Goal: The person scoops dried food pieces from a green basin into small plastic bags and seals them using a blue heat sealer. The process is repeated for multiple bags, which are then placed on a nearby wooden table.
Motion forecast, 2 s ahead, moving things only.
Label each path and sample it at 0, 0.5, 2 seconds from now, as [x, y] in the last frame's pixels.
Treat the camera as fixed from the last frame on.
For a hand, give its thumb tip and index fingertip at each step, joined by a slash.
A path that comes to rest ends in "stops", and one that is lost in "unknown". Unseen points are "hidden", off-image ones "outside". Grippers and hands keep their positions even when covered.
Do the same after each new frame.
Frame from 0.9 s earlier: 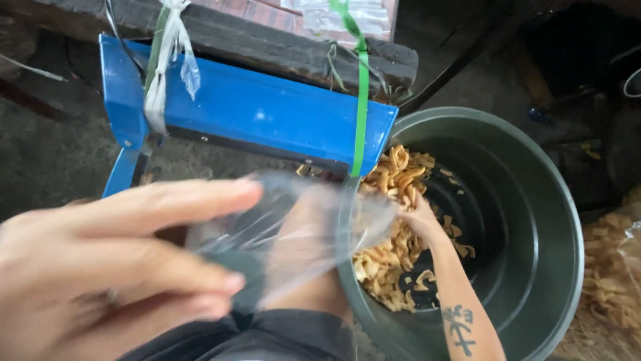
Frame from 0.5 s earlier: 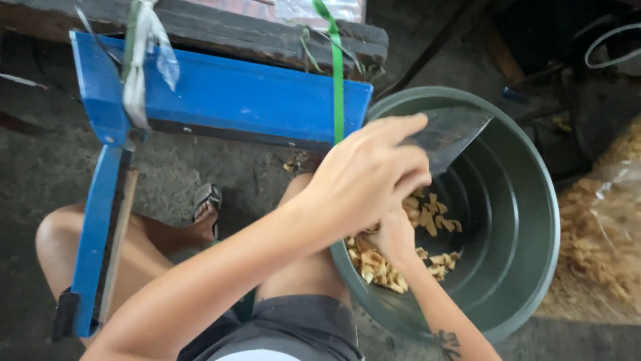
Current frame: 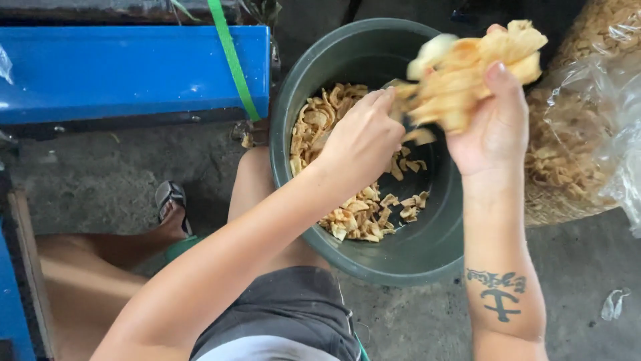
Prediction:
small clear plastic bag: [406, 119] [420, 134] [404, 103]
handful of dried food pieces: [471, 72] hidden [492, 106]
left hand: [388, 138]/[389, 135] [415, 124]/[410, 120] [399, 117]/[392, 115]
right hand: [491, 66]/[493, 30] [504, 102]/[511, 80] [518, 85]/[485, 55]

